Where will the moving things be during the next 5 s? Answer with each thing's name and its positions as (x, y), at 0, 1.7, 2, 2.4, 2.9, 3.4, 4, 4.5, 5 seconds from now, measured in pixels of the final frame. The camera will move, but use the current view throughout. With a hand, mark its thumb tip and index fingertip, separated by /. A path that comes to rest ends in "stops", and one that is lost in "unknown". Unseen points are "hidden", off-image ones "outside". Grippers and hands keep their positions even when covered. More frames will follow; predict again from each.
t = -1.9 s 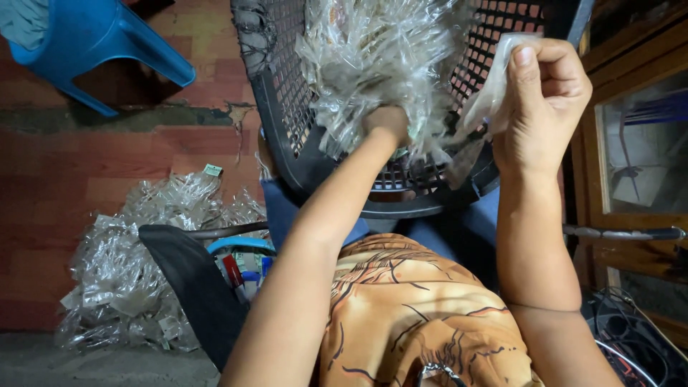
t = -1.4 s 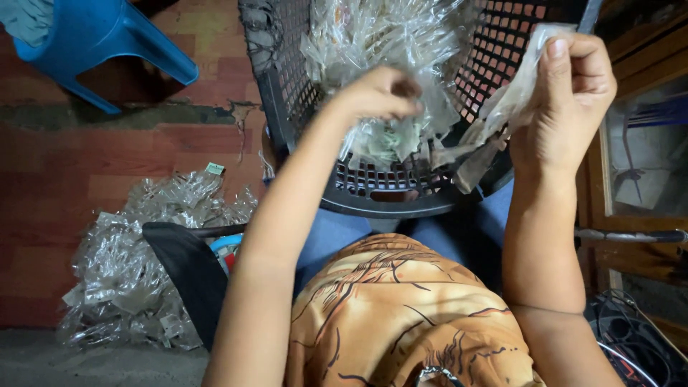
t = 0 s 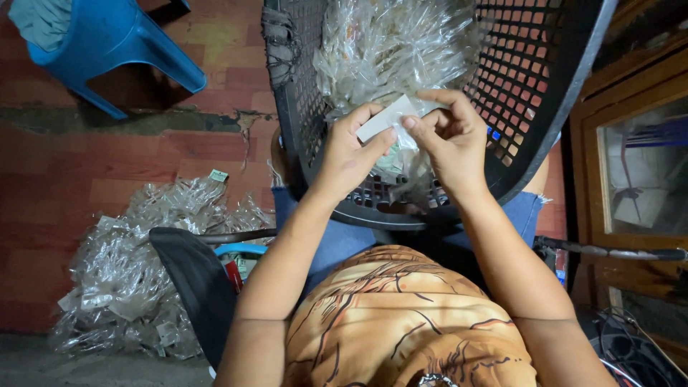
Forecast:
bundle of clear plastic packets with paper label: (396, 131) (379, 128) (385, 128) (384, 129) (386, 126) (402, 140) (415, 188) stops
blue stapler: hidden outside (423, 49) (417, 71) (418, 69) hidden hidden hidden hidden
left hand: (397, 131)/(399, 121) (379, 129)/(379, 116) (385, 125)/(379, 136) (381, 124)/(368, 146) (395, 127)/(391, 131) (395, 153)/(401, 153) (366, 113)/(371, 89) (368, 109)/(381, 87) (371, 70)/(367, 71)
right hand: (399, 121)/(417, 92) outside outside/(423, 20) (416, 32)/(419, 74) (438, 20)/(415, 52) outside (422, 52)/(427, 30) (400, 85)/(420, 83) (413, 24)/(427, 23)

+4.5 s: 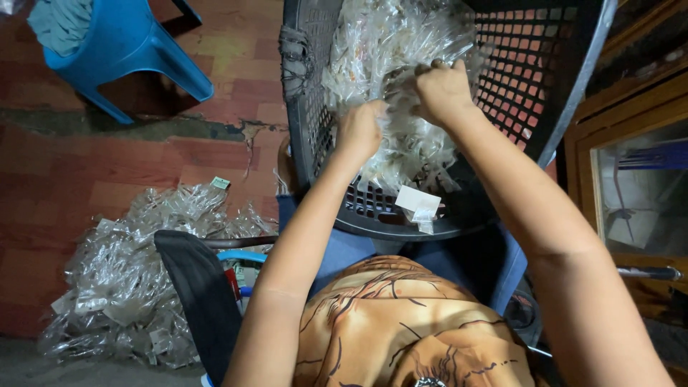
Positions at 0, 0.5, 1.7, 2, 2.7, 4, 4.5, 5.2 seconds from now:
bunch of clear plastic packets: hidden (395, 80) (403, 121) (409, 107) (404, 111) (377, 109) (377, 100) (407, 138)
left hand: (372, 125)/(386, 104) (380, 90)/(376, 90) (397, 117)/(415, 113) (401, 125)/(417, 109) (409, 127)/(412, 115) (375, 114)/(380, 111) (404, 122)/(409, 124) (423, 153)/(423, 163)
right hand: (403, 103)/(423, 101) (420, 49)/(433, 48) (407, 132)/(416, 69) (411, 104)/(438, 53) (411, 116)/(459, 44) (412, 85)/(416, 59) (392, 67)/(389, 31) (401, 75)/(402, 70)

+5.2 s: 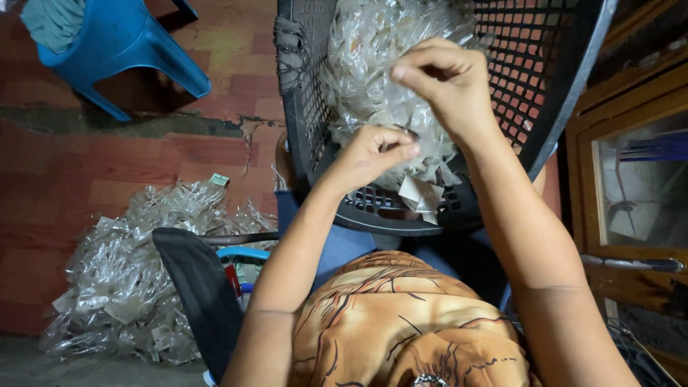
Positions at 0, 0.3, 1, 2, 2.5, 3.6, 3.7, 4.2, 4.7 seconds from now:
bunch of clear plastic packets: (403, 134) (366, 118) (392, 120) (374, 114) (386, 125) (349, 128) (364, 126) (380, 126) (377, 114)
left hand: (419, 149)/(419, 159) (370, 103)/(376, 99) (394, 103)/(403, 112) (373, 105)/(377, 100) (385, 113)/(391, 108) (353, 103)/(358, 100) (369, 112)/(376, 112) (391, 113)/(395, 113) (368, 105)/(373, 102)
right hand: (396, 70)/(397, 65) (428, 66)/(427, 70) (401, 87)/(399, 91) (428, 81)/(427, 86) (389, 100)/(391, 96) (413, 101)/(420, 108) (402, 95)/(399, 95) (437, 46)/(428, 20) (406, 82)/(405, 84)

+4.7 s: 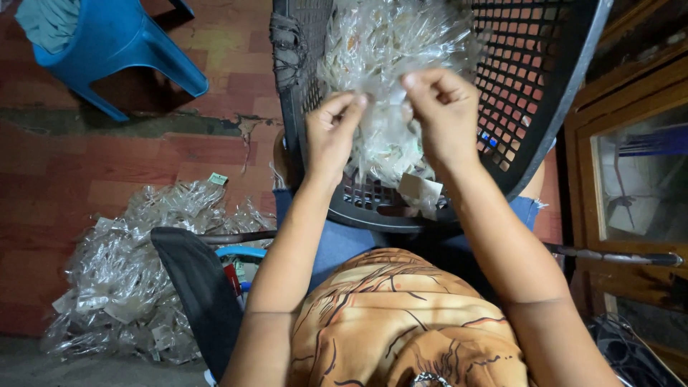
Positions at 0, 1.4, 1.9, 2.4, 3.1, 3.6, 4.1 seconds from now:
bundle of clear plastic packets with paper label: (420, 190) (422, 195) (403, 116) (400, 110) (404, 117) (399, 120) (396, 120)
bunch of clear plastic packets: (376, 113) (524, 132) (524, 144) (405, 139) (403, 145) hidden hidden
left hand: (367, 104)/(372, 101) (418, 201)/(413, 186) (395, 122)/(379, 85) (391, 114)/(390, 99) (403, 119)/(396, 126) (388, 122)/(390, 132) (384, 122)/(392, 117)
right hand: (405, 81)/(404, 82) (563, 65)/(557, 62) (589, 59)/(574, 58) (405, 110)/(474, 54) (404, 113)/(403, 112) unknown

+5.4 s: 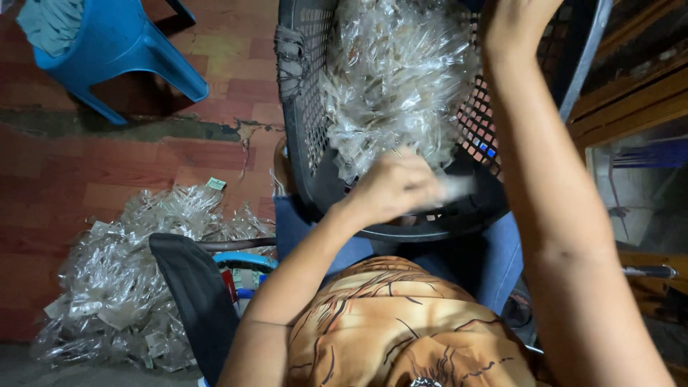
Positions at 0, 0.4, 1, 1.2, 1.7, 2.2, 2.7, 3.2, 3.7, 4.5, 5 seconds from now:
bundle of clear plastic packets with paper label: (443, 189) (430, 208) stops
bunch of clear plastic packets: hidden hidden hidden hidden (366, 98) (389, 106) (356, 104) (388, 121) (392, 118) (393, 128) (378, 112)
left hand: (436, 185)/(426, 189) (420, 174)/(418, 180) (392, 151)/(399, 151) (381, 127)/(377, 104) (387, 115)/(398, 94) (395, 129)/(417, 132) (372, 112)/(380, 116) (403, 115)/(409, 121) (385, 113)/(393, 107) (407, 122)/(405, 131) (384, 111)/(384, 109)

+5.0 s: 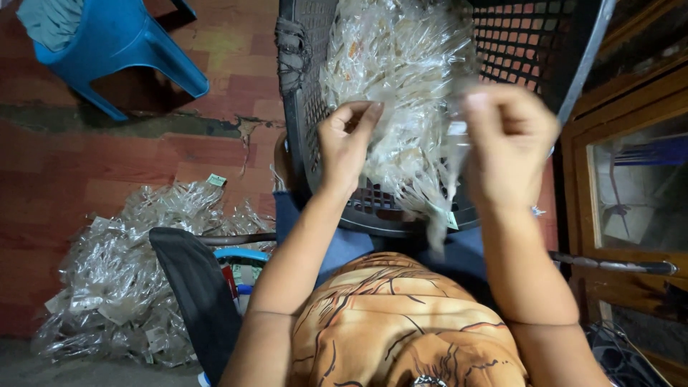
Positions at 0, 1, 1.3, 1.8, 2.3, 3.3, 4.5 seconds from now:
bunch of clear plastic packets: (376, 110) (384, 100) (360, 104) (388, 131) (385, 131) (383, 127) (378, 122)
left hand: (382, 108)/(382, 107) (382, 101)/(384, 105) (357, 104)/(359, 106) (395, 134)/(397, 131) (392, 124)/(394, 125) (385, 111)/(386, 116) (379, 117)/(380, 124)
right hand: (468, 97)/(469, 98) (396, 81)/(394, 74) (401, 133)/(402, 121) (390, 88)/(406, 83) (408, 72)/(406, 76) (387, 91)/(388, 102) (396, 136)/(404, 125)

